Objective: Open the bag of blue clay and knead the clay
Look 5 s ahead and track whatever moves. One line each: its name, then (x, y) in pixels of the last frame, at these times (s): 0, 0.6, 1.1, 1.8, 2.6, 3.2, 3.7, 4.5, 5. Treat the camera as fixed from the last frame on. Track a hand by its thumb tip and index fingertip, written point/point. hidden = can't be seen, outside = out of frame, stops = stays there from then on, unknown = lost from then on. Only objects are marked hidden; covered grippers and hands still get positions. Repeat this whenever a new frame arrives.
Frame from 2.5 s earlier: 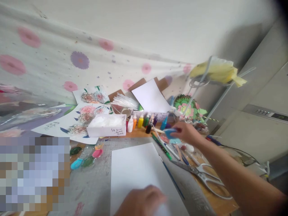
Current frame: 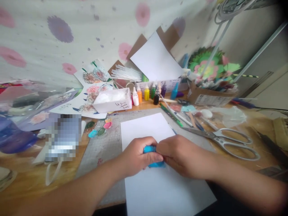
blue clay: (153, 156) (157, 157) (155, 146) (151, 145) (154, 150) (153, 147) (155, 154) (142, 145) (135, 140)
clear plastic clay bag: (154, 155) (158, 155) (160, 144) (153, 143) (156, 148) (159, 145) (157, 152) (144, 144) (136, 138)
left hand: (166, 157)/(157, 155) (165, 155)/(157, 154) (153, 141)/(153, 142) (160, 147)/(157, 147) (162, 148)/(159, 148) (157, 144)/(157, 146) (163, 152)/(159, 151) (149, 133)/(147, 139) (145, 134)/(139, 133)
right hand: (160, 155)/(164, 165) (163, 150)/(171, 161) (167, 132)/(171, 142) (161, 149)/(158, 165) (162, 144)/(167, 154) (166, 137)/(170, 147) (188, 140)/(185, 142) unknown

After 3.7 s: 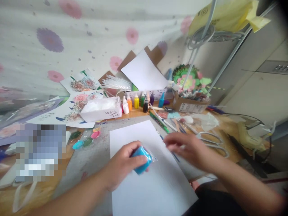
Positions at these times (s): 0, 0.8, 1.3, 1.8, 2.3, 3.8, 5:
blue clay: (142, 160) (130, 153) (123, 148) (127, 146) (129, 146) (134, 162) outside
clear plastic clay bag: (144, 158) (131, 151) (124, 146) (129, 145) (130, 144) (134, 160) outside
large silver scissors: (202, 139) hidden hidden (184, 153) (167, 154) (173, 166) hidden
left hand: (148, 157)/(146, 157) (135, 140)/(135, 146) (132, 141)/(127, 141) (135, 145)/(133, 139) (138, 149)/(138, 143) (143, 176)/(141, 163) unknown

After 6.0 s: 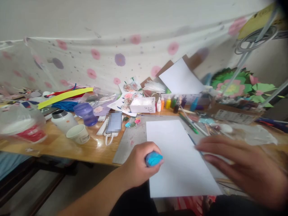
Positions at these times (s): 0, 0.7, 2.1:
blue clay: (153, 159) (168, 162) (161, 153)
clear plastic clay bag: (153, 159) (168, 162) (161, 153)
left hand: (161, 162)/(158, 162) (174, 174)/(175, 140) (147, 136)/(160, 138)
right hand: (199, 157)/(188, 150) (180, 159)/(177, 165) (171, 153)/(168, 153)

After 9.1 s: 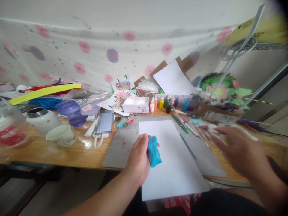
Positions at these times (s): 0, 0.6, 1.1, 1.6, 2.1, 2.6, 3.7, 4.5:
blue clay: (154, 151) (154, 151) (158, 147) (162, 144) (166, 145) (173, 150) (170, 143) (178, 137)
clear plastic clay bag: (154, 150) (154, 149) (158, 146) (158, 143) (158, 142) (157, 149) (151, 145) (135, 156)
left hand: (149, 132)/(151, 140) (148, 133)/(149, 139) (157, 143)/(151, 149) (155, 144)/(152, 150) (151, 143)/(149, 148) (156, 148)/(151, 154) (144, 137)/(145, 145) (134, 150)/(134, 154)
right hand: (206, 140)/(204, 134) (162, 149)/(159, 153) (164, 144)/(162, 148) (171, 135)/(171, 141) (175, 132)/(174, 139) (169, 136)/(171, 139) (168, 149)/(167, 138) (183, 137)/(178, 131)

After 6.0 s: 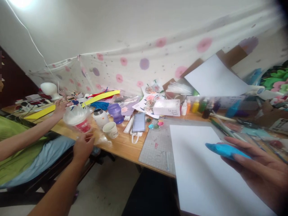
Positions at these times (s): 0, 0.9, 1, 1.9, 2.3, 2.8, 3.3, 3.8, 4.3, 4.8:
blue clay: (227, 151) (221, 131) (221, 132) (199, 119) (207, 134) (211, 127) (206, 129) (207, 128) (200, 119) (204, 132)
left hand: (96, 137)/(94, 136) (222, 139)/(216, 130) (217, 136)/(214, 133) (206, 126)/(204, 121) (208, 139)/(199, 120) (208, 128)/(208, 125) (207, 131)/(201, 126) (203, 125)/(200, 124) (204, 123)/(201, 117) (209, 132)/(203, 123)
right hand: (233, 152)/(228, 139) (225, 138)/(223, 126) (225, 136)/(222, 128) (206, 139)/(203, 119) (207, 132)/(206, 127) (218, 128)/(216, 117) (209, 139)/(207, 117) (219, 125)/(217, 123) (207, 144)/(205, 123) (212, 128)/(207, 127)

